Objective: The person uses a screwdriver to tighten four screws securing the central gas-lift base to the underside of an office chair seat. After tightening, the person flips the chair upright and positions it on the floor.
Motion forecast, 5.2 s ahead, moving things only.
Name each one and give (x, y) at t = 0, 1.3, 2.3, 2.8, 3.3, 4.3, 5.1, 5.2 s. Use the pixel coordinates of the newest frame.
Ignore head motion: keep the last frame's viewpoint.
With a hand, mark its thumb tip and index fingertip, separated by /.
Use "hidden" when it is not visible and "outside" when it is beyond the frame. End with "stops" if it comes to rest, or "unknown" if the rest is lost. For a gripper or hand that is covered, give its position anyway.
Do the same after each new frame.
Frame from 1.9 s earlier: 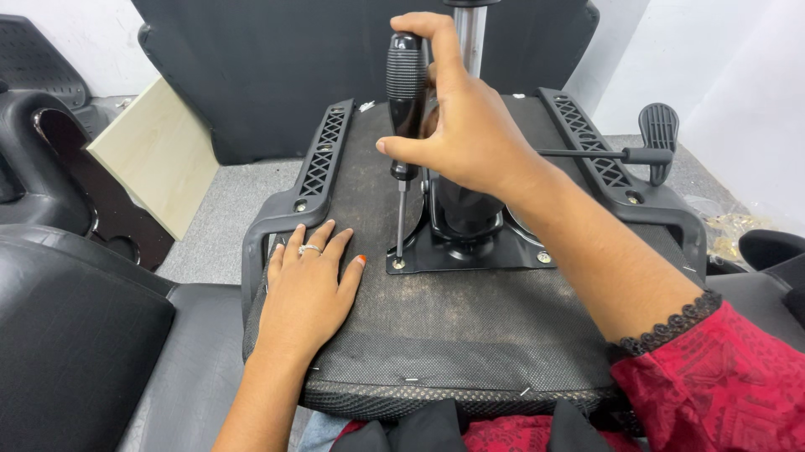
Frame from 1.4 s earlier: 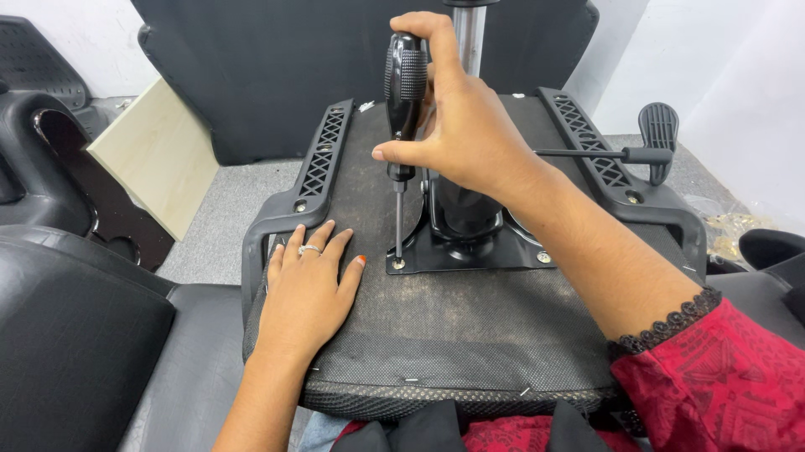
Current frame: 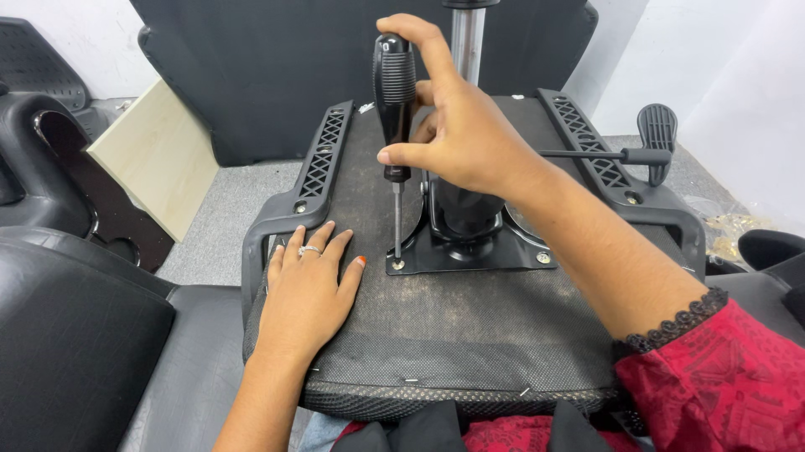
left hand: (359, 261)/(343, 231) (359, 260)/(344, 231) (359, 260)/(332, 229) (353, 253)/(320, 231) (349, 254)/(317, 230) (349, 258)/(319, 233) (353, 260)/(329, 234) (355, 259)/(334, 233)
right hand: (381, 161)/(389, 29) (380, 150)/(395, 33) (395, 144)/(393, 27) (396, 145)/(393, 27) (383, 149)/(404, 26) (381, 161)/(395, 33) (381, 168)/(398, 35) (388, 164)/(410, 36)

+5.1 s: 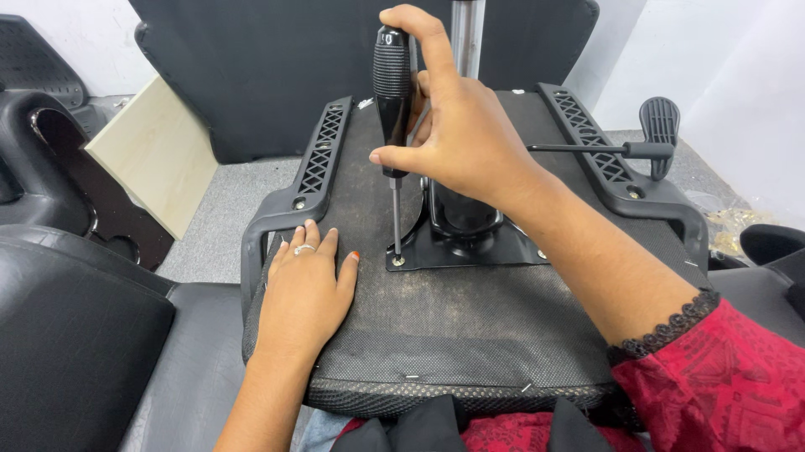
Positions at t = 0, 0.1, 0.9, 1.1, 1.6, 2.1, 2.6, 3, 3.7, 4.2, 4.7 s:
black-handled screwdriver: (394, 129) (397, 126) (635, 64) (671, 67) (655, 108) (659, 114) (664, 129) (639, 127) (581, 121) (582, 129) (586, 129)
left hand: (351, 255)/(327, 229) (354, 254)/(332, 228) (380, 258)/(385, 235) (380, 259)/(383, 237) (404, 221)/(396, 217) (445, 122)/(465, 121) (433, 152)/(449, 154) (438, 153)/(451, 154) (433, 145)/(457, 146) (491, 203)/(468, 134) (491, 198)/(467, 137)
right hand: (378, 161)/(392, 21) (385, 157)/(406, 22) (660, 46)/outside (706, 58)/outside (650, 112)/(772, 52) (641, 113)/(752, 54) (658, 125)/(782, 70) (620, 124)/(717, 62) (560, 111)/(652, 23) (565, 108)/(638, 41) (574, 109)/(647, 43)

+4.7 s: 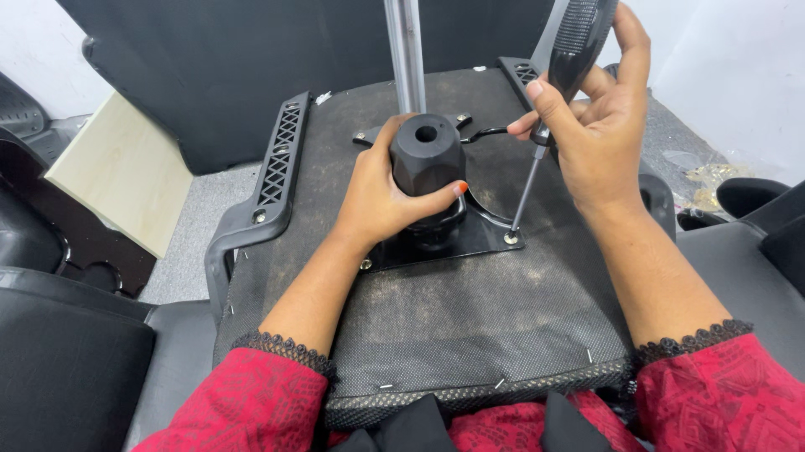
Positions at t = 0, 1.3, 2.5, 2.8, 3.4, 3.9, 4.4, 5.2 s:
black-handled screwdriver: (553, 107) (571, 110) (521, 108) (543, 107) (548, 110) (535, 113) (527, 117) (552, 116)
right hand: (538, 87)/(610, 8) (537, 99)/(656, 9) (489, 132)/(517, 81) (517, 140)/(518, 109) (524, 156)/(550, 123) (512, 154)/outside (528, 151)/outside (515, 146)/outside

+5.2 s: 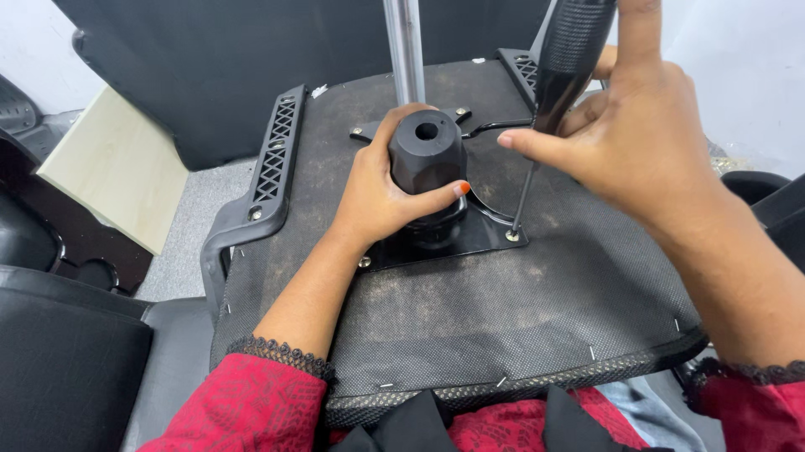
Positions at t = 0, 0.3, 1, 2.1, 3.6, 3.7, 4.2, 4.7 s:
black-handled screwdriver: (553, 103) (554, 102) (599, 102) (593, 108) (661, 149) (665, 151) (692, 156) (726, 190)
left hand: (463, 193)/(435, 117) (463, 193)/(435, 118) (461, 196)/(433, 121) (455, 196)/(425, 119) (453, 151)/(417, 88) (482, 160)/(464, 112) (705, 192)/(725, 162) (793, 217)/outside
right hand: (516, 135)/outside (544, 128)/outside (567, 131)/outside (564, 138)/outside (719, 135)/(777, 120) (725, 140)/(784, 124) (717, 150)/(785, 150) (772, 223)/(749, 208)

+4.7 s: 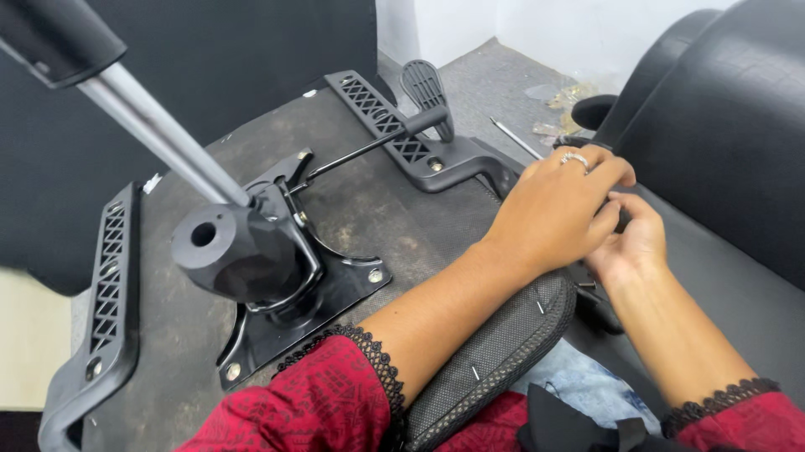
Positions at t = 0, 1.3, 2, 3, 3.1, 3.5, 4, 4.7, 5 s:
black-handled screwdriver: (566, 180) hidden hidden hidden hidden hidden (594, 253) stops
black office chair with armrests and base: (308, 320) (308, 320) (308, 320) (291, 280) (290, 279) (300, 265) (292, 247) (291, 236) (286, 226)
left hand: (613, 203)/(621, 175) (536, 176)/(529, 153) (356, 167)/(348, 168) outside outside/(6, 428) (131, 434)/(51, 409) (76, 428)/(49, 411) (99, 421)/(73, 405) (80, 423)/(70, 400)
right hand: (615, 195)/(596, 184) (538, 187)/(548, 158) (335, 164)/(312, 139) (321, 168)/(321, 139) (319, 166)/(322, 139) (321, 166)/(320, 137) (327, 154)/(317, 120) (358, 134)/(316, 103) (363, 104)/(338, 81)

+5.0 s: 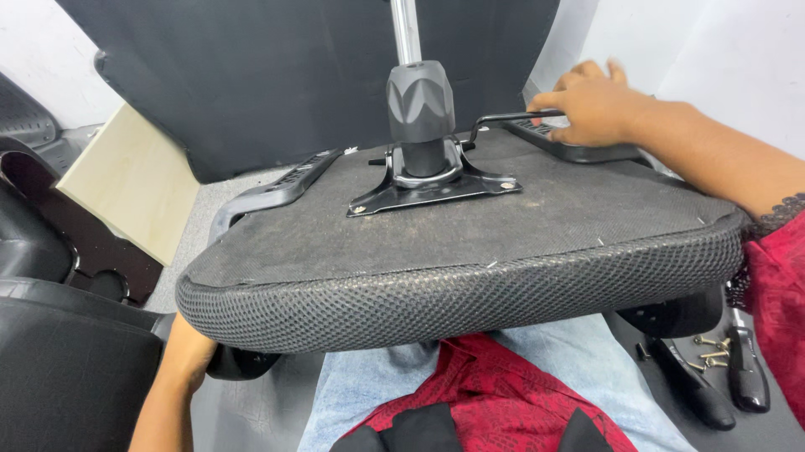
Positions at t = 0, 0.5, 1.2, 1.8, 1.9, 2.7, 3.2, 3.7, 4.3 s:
black office chair with armrests and base: (443, 216) (445, 215) (452, 214) (459, 212) (457, 209) (454, 160) (441, 151) (438, 153) (431, 159)
left hand: (227, 298)/(222, 278) (230, 295)/(237, 292) (233, 294)/(243, 298) (242, 291)/(247, 289) (242, 287)/(247, 298) (260, 246)/(253, 255) (261, 248)/(257, 258) (262, 244)/(256, 253) (254, 251)/(250, 258)
right hand: (549, 140)/(535, 115) (555, 146)/(545, 121) (588, 142)/(547, 124) (579, 146)/(544, 127) (575, 153)/(539, 135) (545, 158)/(537, 147) (549, 157)/(545, 149) (550, 159)/(548, 155) (552, 163)/(552, 161)

